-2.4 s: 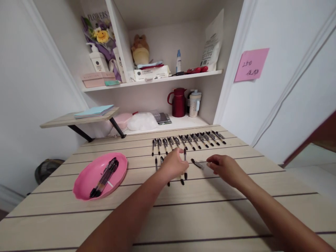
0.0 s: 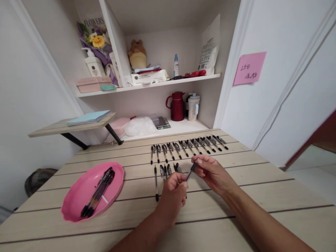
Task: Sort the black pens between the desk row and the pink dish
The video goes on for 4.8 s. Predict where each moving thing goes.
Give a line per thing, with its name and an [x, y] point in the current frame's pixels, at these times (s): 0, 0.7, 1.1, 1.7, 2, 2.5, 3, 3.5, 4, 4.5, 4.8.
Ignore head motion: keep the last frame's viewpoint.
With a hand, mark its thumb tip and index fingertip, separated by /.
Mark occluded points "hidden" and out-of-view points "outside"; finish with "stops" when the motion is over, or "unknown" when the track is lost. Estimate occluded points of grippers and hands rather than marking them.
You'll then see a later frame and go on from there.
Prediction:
black gel pen: [188, 176] [189, 176] [189, 176] [187, 176] [181, 175] [188, 177] [190, 176] [187, 177] [178, 165] [99, 180] [100, 180]
clear and black pen cap: hidden hidden hidden hidden [198, 173] [205, 153] [198, 159] [192, 165] [184, 159] hidden hidden
left hand: [188, 185]/[186, 182] [189, 184]/[186, 182] [188, 184]/[185, 182] [187, 183]/[184, 181] [182, 180]/[182, 179] [186, 184]/[188, 184] [187, 184]/[189, 185] [185, 184]/[186, 183] [175, 174]/[176, 176] [94, 185]/[93, 190] [99, 182]/[97, 184]
right hand: [197, 161]/[194, 160] [196, 163]/[194, 163] [196, 162]/[194, 162] [196, 162]/[195, 163] [197, 166]/[199, 165] [206, 153]/[205, 151] [199, 159]/[198, 155] [191, 168]/[192, 164] [201, 158]/[193, 158] [198, 162]/[194, 163] [195, 163]/[193, 166]

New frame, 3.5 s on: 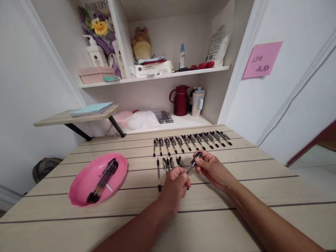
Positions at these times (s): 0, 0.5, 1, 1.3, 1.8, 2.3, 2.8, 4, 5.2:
black gel pen: [190, 169] [181, 159] [102, 170] [103, 170] hidden hidden hidden hidden hidden
black gel pen: [182, 182] [182, 182] [182, 182] [182, 182] [182, 182] [176, 168] [167, 178] [181, 180] [178, 178]
clear and black pen cap: [196, 157] [189, 151] hidden hidden hidden hidden hidden hidden hidden
left hand: [188, 176]/[189, 175] [179, 166]/[179, 168] [98, 174]/[98, 178] [104, 172]/[101, 173] [173, 182]/[176, 185] [178, 172]/[179, 173] [171, 168]/[171, 172] [184, 185]/[183, 189] [184, 183]/[179, 186]
right hand: [195, 160]/[196, 157] [205, 151]/[197, 151] [201, 155]/[197, 157] [199, 156]/[196, 159] [181, 179]/[190, 185] [182, 177]/[187, 185] [183, 170]/[186, 161] [192, 162]/[189, 158] [192, 165]/[189, 161]

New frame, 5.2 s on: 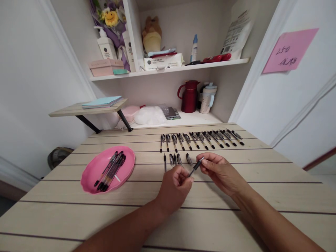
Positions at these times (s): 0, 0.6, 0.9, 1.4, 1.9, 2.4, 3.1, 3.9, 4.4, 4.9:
black gel pen: [191, 174] [190, 173] [191, 174] [190, 174] [189, 174] [175, 162] [183, 161] [181, 163] [152, 151] [107, 169]
clear and black pen cap: [189, 160] [189, 160] [189, 160] [189, 160] [189, 160] [189, 155] [197, 141] [187, 153] [161, 145] hidden
left hand: [192, 179]/[188, 182] [193, 180]/[187, 180] [194, 181]/[187, 181] [193, 180]/[186, 180] [191, 179]/[184, 180] [177, 164]/[177, 169] [181, 169]/[179, 175] [180, 170]/[179, 175] [150, 154]/[152, 155] [106, 171]/[105, 175]
right hand: [202, 161]/[198, 158] [205, 160]/[199, 157] [204, 161]/[198, 159] [202, 161]/[200, 161] [202, 162]/[199, 160] [189, 159]/[190, 154] [195, 143]/[194, 141] [185, 158]/[182, 156] [192, 152]/[187, 154] [185, 158]/[185, 160]

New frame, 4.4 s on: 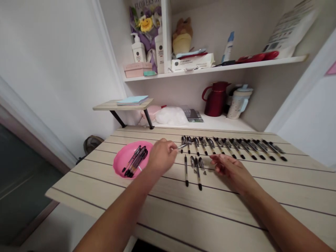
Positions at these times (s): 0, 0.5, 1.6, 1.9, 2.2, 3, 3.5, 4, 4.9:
black gel pen: [178, 148] [134, 158] hidden hidden hidden hidden hidden hidden hidden
black gel pen: [198, 174] [198, 174] [198, 174] [203, 175] [202, 165] [193, 154] [208, 165] [208, 163] [199, 159]
left hand: [175, 151]/[176, 152] [132, 160]/[131, 163] [199, 177]/[200, 182] [203, 176]/[196, 176] [203, 177]/[196, 174] [190, 160]/[191, 157] [202, 172]/[203, 174] [202, 170]/[203, 170] [197, 166]/[194, 166]
right hand: [219, 156]/[211, 157] [210, 161]/[209, 163] [202, 160]/[205, 167] [202, 158]/[206, 166] [210, 161]/[210, 168] [217, 162]/[213, 161] [227, 150]/[227, 147] [222, 152]/[221, 146] [210, 150]/[206, 149]

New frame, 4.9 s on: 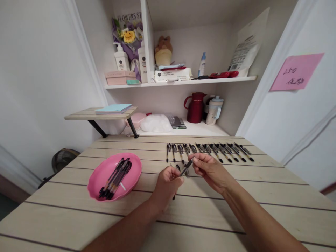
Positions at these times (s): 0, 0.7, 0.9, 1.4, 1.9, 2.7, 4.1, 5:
black gel pen: [183, 173] [185, 174] [185, 174] [184, 174] [183, 175] [182, 171] [182, 172] [117, 172]
clear and black pen cap: hidden hidden hidden hidden hidden [204, 154] [190, 164] hidden
left hand: [183, 178]/[180, 177] [184, 177]/[181, 178] [184, 178]/[181, 179] [183, 178]/[181, 179] [183, 178]/[179, 178] [181, 177]/[178, 178] [181, 178]/[179, 178] [115, 177]/[116, 180]
right hand: [193, 159]/[190, 159] [196, 160]/[193, 161] [194, 163]/[194, 164] [194, 164]/[191, 161] [193, 164]/[193, 165] [200, 156]/[200, 155] [187, 165]/[189, 169] [190, 166]/[192, 171]

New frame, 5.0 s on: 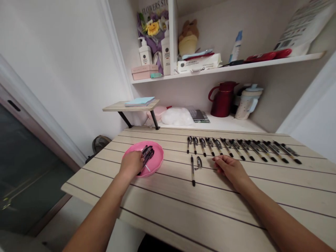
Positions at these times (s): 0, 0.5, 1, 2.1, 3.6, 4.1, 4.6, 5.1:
black gel pen: [193, 171] [193, 171] [188, 162] [199, 158] [201, 165] stops
left hand: [142, 159]/[142, 162] [187, 168]/[186, 163] [187, 171]/[188, 159] [199, 163]/[200, 161] [199, 170]/[204, 169] [199, 171]/[204, 171] [200, 168]/[204, 168] [200, 168]/[204, 168]
right hand: [213, 158]/[214, 163] [211, 161]/[212, 165] [208, 164]/[205, 161] [204, 160]/[206, 162] [215, 156]/[216, 148] [216, 158]/[213, 149] [213, 157]/[210, 156] [213, 157]/[210, 155]

